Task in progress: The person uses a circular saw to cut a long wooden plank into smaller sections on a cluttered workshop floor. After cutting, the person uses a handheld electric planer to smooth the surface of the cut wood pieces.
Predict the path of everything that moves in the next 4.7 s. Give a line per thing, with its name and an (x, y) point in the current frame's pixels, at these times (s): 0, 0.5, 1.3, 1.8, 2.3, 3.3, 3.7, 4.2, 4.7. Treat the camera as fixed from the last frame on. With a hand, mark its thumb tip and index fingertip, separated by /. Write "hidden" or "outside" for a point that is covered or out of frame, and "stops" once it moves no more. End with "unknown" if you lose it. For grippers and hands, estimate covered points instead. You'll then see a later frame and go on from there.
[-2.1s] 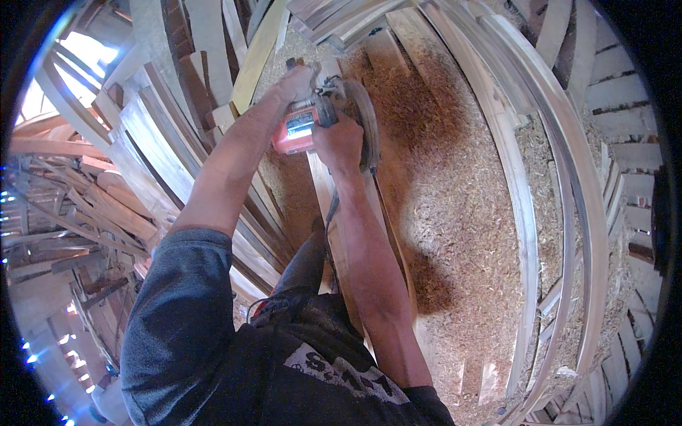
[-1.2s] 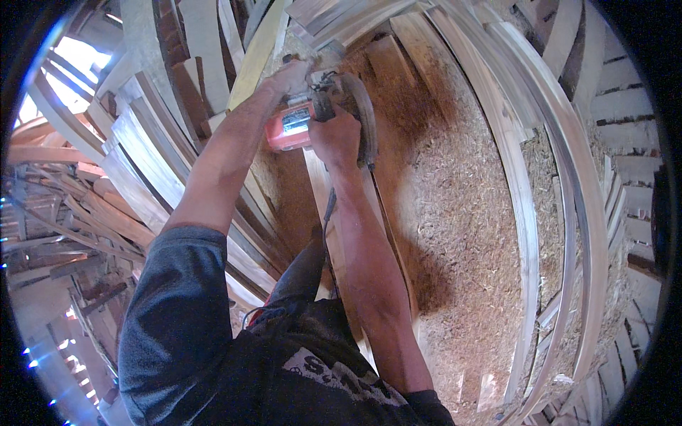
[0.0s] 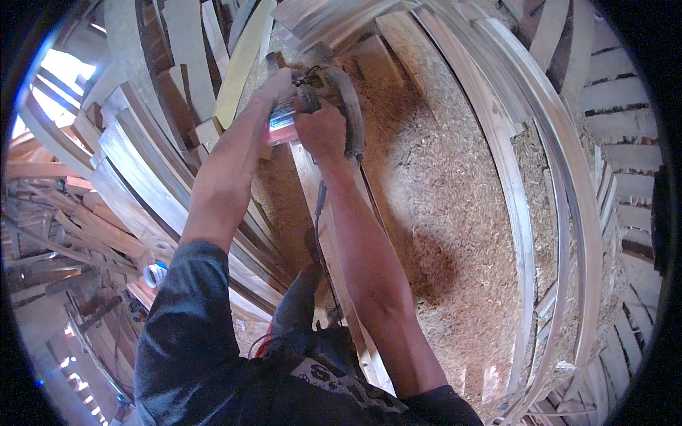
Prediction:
red circular saw: (310, 109) (322, 156) (304, 157) (323, 156) (312, 144) (395, 268) outside outside outside
long thick wooden plank: (328, 218) (328, 218) (328, 218) (328, 218) (347, 257) (372, 298) stops
thin wooden offcut strip: (379, 218) (379, 218) (379, 218) (379, 218) hidden hidden (420, 318) (472, 382) (571, 237)
left hand: (300, 88)/(305, 78) (304, 127)/(308, 116) (291, 124)/(294, 105) (361, 296)/(313, 273) (379, 318)/(333, 290) (236, 286)/(233, 283) (383, 290)/(396, 277) (508, 340)/(517, 341) unknown
right hand: (294, 102)/(313, 108) (315, 172)/(326, 161) (297, 173)/(306, 168) (315, 158)/(326, 149) (303, 140)/(315, 145) (386, 301)/(397, 289) outside outside outside

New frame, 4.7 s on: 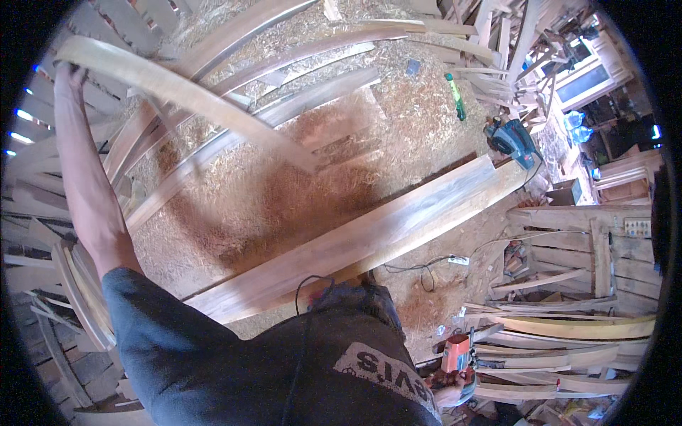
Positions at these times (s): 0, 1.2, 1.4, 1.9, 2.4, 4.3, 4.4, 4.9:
red circular saw: (460, 364) (441, 373) (461, 364) (515, 243) (494, 201) hidden hidden hidden
long thick wooden plank: (346, 243) (346, 243) (346, 243) (346, 243) hidden (337, 277) (340, 274) (323, 274)
thin wooden offcut strip: (192, 96) (297, 21) (280, 78) stops
left hand: (83, 56)/(88, 52) (377, 48)/(382, 32) (419, 168)/(424, 148) (422, 167)/(406, 170) (457, 183)/(445, 186) (300, 278)/(289, 304) (305, 281)/(293, 302) (270, 296)/(263, 304)
right hand: (463, 369)/(470, 362) (442, 387)/(449, 384) (468, 372)/(475, 368) (511, 237)/(508, 237) (486, 206)/(489, 206) (462, 222)/(457, 198) (464, 225)/(460, 202) (432, 244)/(424, 224)

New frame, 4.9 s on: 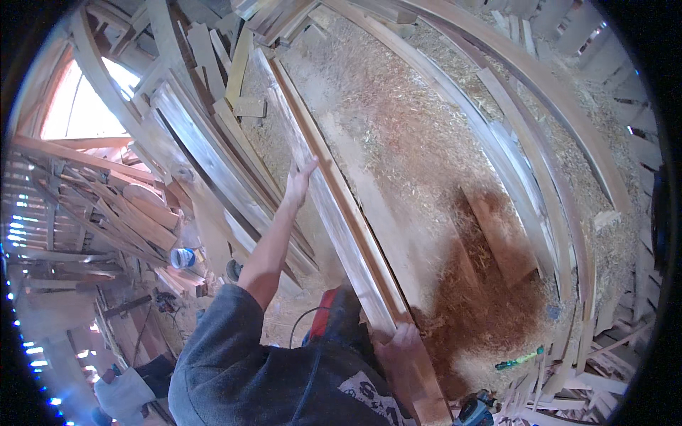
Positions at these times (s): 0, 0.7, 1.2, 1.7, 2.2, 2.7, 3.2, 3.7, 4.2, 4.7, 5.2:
long thick wooden plank: (336, 218) (381, 358) (353, 367) (368, 364) (389, 367) (369, 291) (382, 303) (387, 310) (385, 288) (363, 270) (389, 306)
blue electric planer: (475, 411) (475, 411) (475, 411) (475, 411) (475, 411) (475, 411) (468, 412) outside (417, 416) (398, 371) (373, 299)
left hand: (316, 159)/(304, 154) (370, 391)/(423, 365) (294, 376)/(368, 392) (296, 380)/(383, 374) (371, 369)/(417, 352) (422, 352)/(385, 322) (423, 355)/(386, 321) (419, 355)/(385, 322) (366, 330)/(390, 313) (360, 335)/(393, 324) (364, 338)/(392, 322)
right hand: (379, 333)/(401, 323) outside (477, 414)/(484, 408) (488, 411)/(495, 405) outside/(451, 411) (421, 391)/(442, 372) (486, 403)/(495, 397) outside (423, 414)/(429, 406) (394, 368)/(400, 354) (361, 287)/(366, 267)

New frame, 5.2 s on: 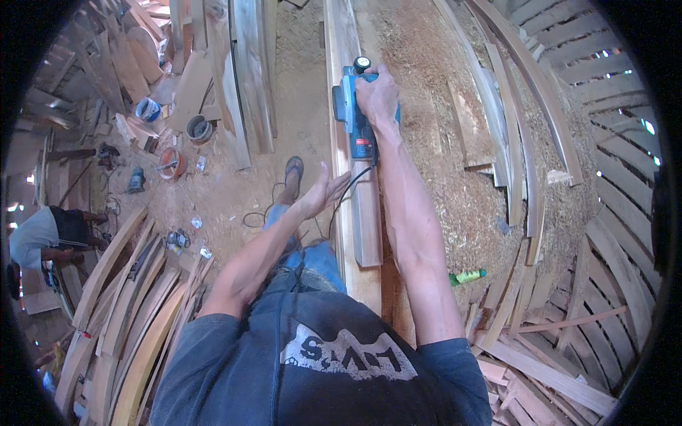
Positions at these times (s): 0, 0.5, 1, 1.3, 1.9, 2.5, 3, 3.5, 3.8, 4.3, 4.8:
long thick wooden plank: (358, 149) (359, 116) (354, 82) (353, 68) (348, 43) (349, 33) (348, 27) (348, 52) (357, 163) (366, 151) (366, 143)
blue electric planer: (360, 109) (351, 47) (343, 9) outside outside outside outside outside (356, 75) (371, 284) (371, 250)
left hand: (327, 163)/(351, 175) (353, 187)/(353, 178) (353, 115)/(335, 107) (359, 78)/(335, 80) (365, 65)/(337, 61) (365, 69)/(338, 63) (366, 64)/(338, 63) (366, 84)/(341, 75) (316, 183)/(320, 177) (367, 154)/(345, 130) (368, 156)/(346, 132)
right hand: (363, 79)/(371, 71) (351, 22)/(357, 20) outside outside outside outside outside outside (370, 73)/(378, 65) (375, 300)/(384, 290) (380, 258)/(388, 247)

